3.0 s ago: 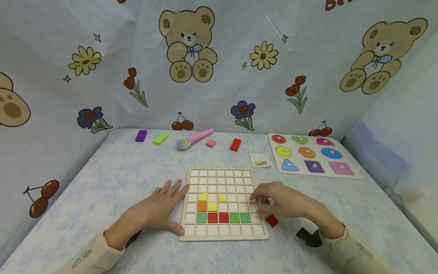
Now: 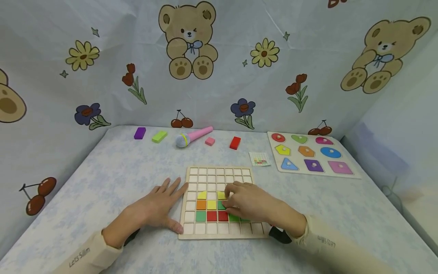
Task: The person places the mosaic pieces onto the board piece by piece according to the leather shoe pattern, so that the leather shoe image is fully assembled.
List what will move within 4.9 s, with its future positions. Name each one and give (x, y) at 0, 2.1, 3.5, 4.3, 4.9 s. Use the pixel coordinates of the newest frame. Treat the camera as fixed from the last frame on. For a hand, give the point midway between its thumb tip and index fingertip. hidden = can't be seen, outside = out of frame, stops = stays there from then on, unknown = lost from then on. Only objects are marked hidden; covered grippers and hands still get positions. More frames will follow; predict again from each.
red square mosaic tile: hidden (259, 203) (233, 205) stops
right hand: (227, 212) (263, 203) (256, 197) (264, 199) unknown

